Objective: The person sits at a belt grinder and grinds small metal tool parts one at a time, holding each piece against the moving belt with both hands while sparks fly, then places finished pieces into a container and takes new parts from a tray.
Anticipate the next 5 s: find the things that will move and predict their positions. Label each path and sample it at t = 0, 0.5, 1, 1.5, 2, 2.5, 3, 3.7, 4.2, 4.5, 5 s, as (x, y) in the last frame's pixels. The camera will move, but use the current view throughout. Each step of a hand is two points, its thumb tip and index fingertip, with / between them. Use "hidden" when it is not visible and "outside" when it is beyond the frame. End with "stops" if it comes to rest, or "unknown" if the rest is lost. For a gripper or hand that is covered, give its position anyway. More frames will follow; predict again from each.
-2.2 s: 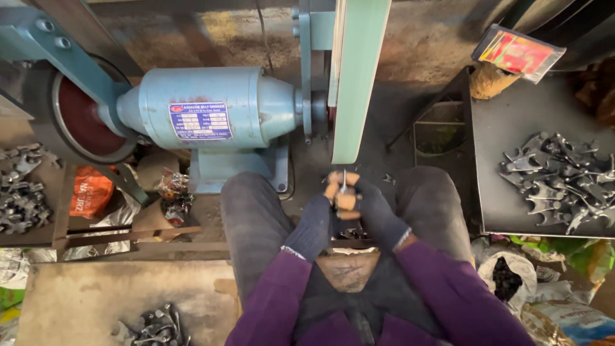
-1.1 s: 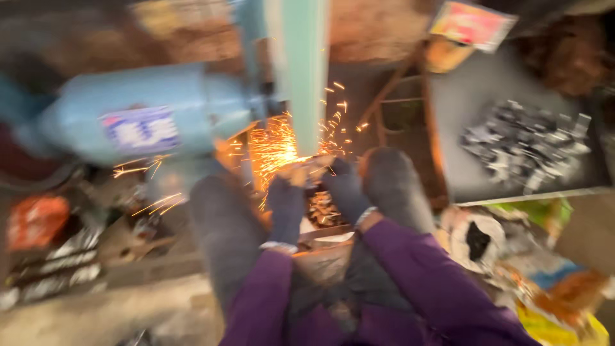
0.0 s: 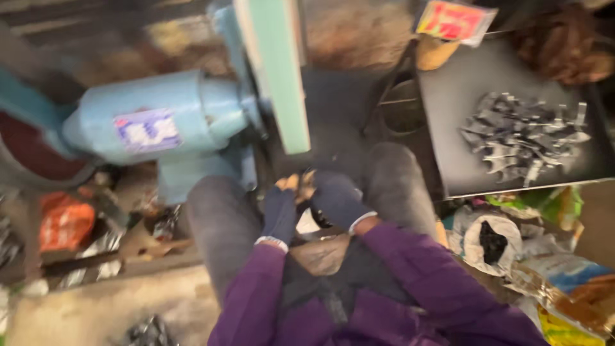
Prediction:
small forked metal part: (302, 187) (322, 147) (306, 161) (291, 159) (308, 178) (315, 163) (316, 163) (300, 160) (289, 163) (306, 170) (310, 165)
left hand: (294, 181)/(300, 183) (320, 163)/(324, 159) (300, 166)/(304, 160) (284, 168)/(278, 157) (297, 174)/(293, 170) (315, 160)/(318, 158) (311, 160)/(315, 160) (290, 161)/(291, 159) (281, 167)/(283, 169) (293, 173)/(299, 174) (302, 172)/(310, 169)
right hand: (309, 192)/(310, 183) (328, 149)/(330, 138) (313, 168)/(311, 172) (295, 165)/(300, 165) (314, 181)/(312, 178) (323, 169)/(319, 179) (324, 163)/(322, 164) (302, 165)/(305, 164) (293, 169)/(295, 171) (308, 176)/(308, 167) (307, 171)/(297, 163)

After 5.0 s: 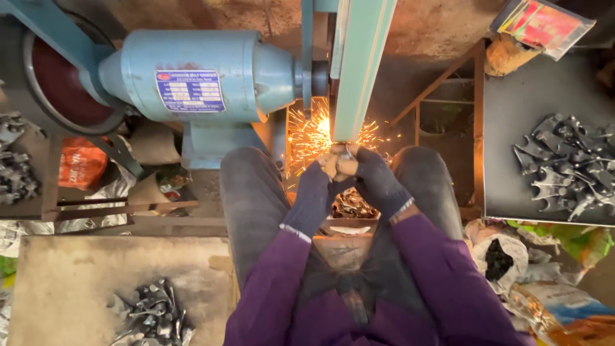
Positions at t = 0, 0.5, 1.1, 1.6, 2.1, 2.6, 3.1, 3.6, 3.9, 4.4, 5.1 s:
small forked metal part: (345, 155) (345, 171) (339, 158) (346, 151) (358, 185) hidden hidden hidden hidden hidden hidden
small forked metal part: hidden hidden hidden hidden hidden (437, 130) (353, 152) (365, 141) (345, 148) (328, 149) (358, 151)
left hand: (333, 160)/(342, 158) (337, 169)/(347, 173) (332, 151)/(347, 154) (343, 155)/(342, 154) (355, 184)/(339, 169) (356, 168)/(359, 169) (340, 153)/(343, 152) (359, 153)/(363, 151) (332, 148)/(335, 148) (318, 151)/(320, 146) (359, 145)/(364, 153)
right hand: (343, 162)/(332, 150) (337, 195)/(339, 159) (337, 153)/(334, 150) (352, 155)/(349, 150) (497, 132)/(519, 111) (438, 132)/(450, 128) (352, 159)/(346, 160) (374, 141)/(375, 128) (347, 156)/(345, 155) (330, 154)/(329, 154) (365, 155)/(360, 161)

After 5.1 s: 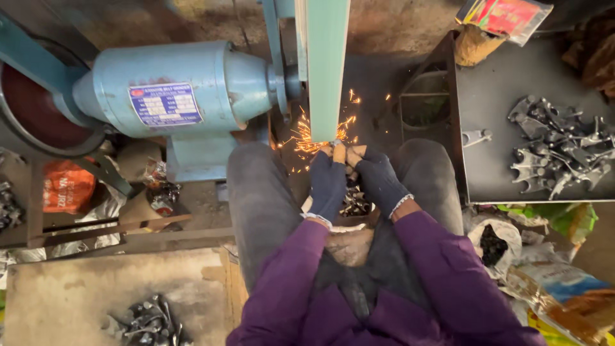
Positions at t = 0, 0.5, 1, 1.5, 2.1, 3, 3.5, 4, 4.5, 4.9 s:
small forked metal part: (341, 150) (328, 154) (338, 149) (307, 148) (324, 155) (330, 172) (323, 160) (327, 152) (340, 178) hidden
small forked metal part: (476, 137) (476, 137) (476, 137) (476, 137) (476, 137) (476, 137) (476, 137) (476, 137) (471, 141) (366, 148)
left hand: (342, 144)/(348, 152) (323, 150)/(328, 154) (329, 152)/(331, 149) (300, 149)/(297, 148) (321, 166)/(324, 166) (321, 169)/(332, 173) (315, 159)/(328, 157) (326, 157)/(324, 154) (349, 179)/(336, 166) (334, 163)/(342, 166)
right hand: (348, 153)/(344, 160) (334, 163)/(329, 165) (340, 156)/(336, 157) (310, 153)/(313, 153) (327, 182)/(325, 156) (322, 196)/(322, 161) (318, 159)/(320, 156) (335, 154)/(331, 152) (473, 146)/(466, 117) (386, 140)/(391, 137)

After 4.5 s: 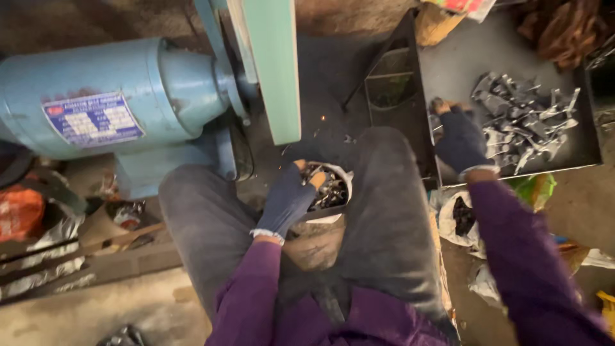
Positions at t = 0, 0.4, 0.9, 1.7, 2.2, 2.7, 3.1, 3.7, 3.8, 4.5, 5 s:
small forked metal part: (438, 123) (336, 141) (308, 146) (288, 147) (286, 158) (310, 148) (290, 151) (295, 146) (290, 146) (280, 155) (297, 157)
left hand: (320, 175)/(306, 162) (304, 159)/(312, 161) (300, 151)/(303, 146) (278, 146)/(283, 144) (273, 158)/(285, 160) (309, 142)/(314, 149) (287, 148)/(291, 150) (287, 150)/(289, 146) (281, 149)/(281, 146) (275, 158)/(282, 156) (289, 154)/(297, 158)
right hand: (440, 128)/(432, 99) (355, 130)/(360, 126) (310, 149)/(310, 144) (293, 151)/(297, 150) (290, 160)/(293, 152) (316, 151)/(314, 159) (293, 164)/(288, 167) (304, 153)/(302, 151) (295, 152)/(294, 152) (283, 156)/(284, 147) (294, 169)/(284, 152)

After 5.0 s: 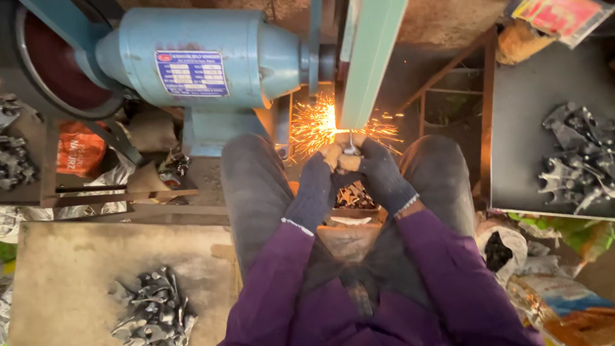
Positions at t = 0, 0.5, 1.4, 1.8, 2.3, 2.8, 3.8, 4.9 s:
small forked metal part: (351, 147) (349, 160) (352, 151) (344, 142) (363, 172) hidden hidden hidden
small forked metal part: hidden hidden hidden hidden (562, 116) (345, 162) (368, 136) (340, 136)
curved forked metal part: hidden hidden hidden hidden (540, 116) (516, 109) stops
left hand: (340, 145)/(347, 151) (343, 156)/(347, 158) (346, 147)/(349, 150) (334, 142)/(333, 139) (370, 180)/(354, 163) (332, 150)/(339, 150) (354, 141)/(366, 138) (327, 139)/(328, 136)
right hand: (345, 159)/(337, 141) (345, 182)/(357, 141) (352, 157)/(347, 147) (349, 150)/(342, 141) (556, 120)/(570, 113) (360, 161)/(361, 145) (369, 142)/(379, 121) (341, 143)/(343, 144)

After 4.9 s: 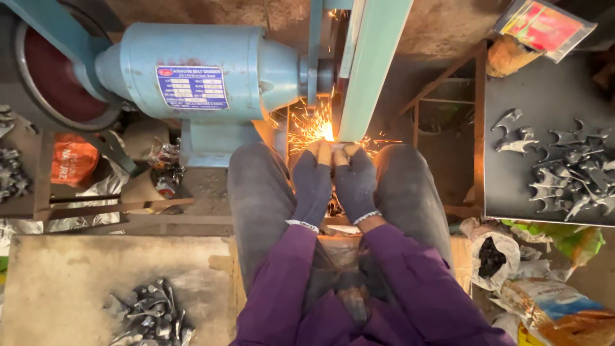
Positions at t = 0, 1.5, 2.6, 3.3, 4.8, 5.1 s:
small forked metal part: (337, 146) (346, 156) (326, 149) (341, 153) (343, 152) (351, 177)
left hand: (325, 149)/(325, 146) (344, 150)/(347, 151) (318, 149)/(326, 148) (324, 153)/(337, 152) (337, 155)/(335, 152) (360, 177)/(347, 160)
right hand: (338, 153)/(340, 153) (355, 159)/(351, 158) (329, 153)/(330, 152) (342, 159)/(332, 148) (348, 154)/(346, 148) (465, 141)/(474, 113)

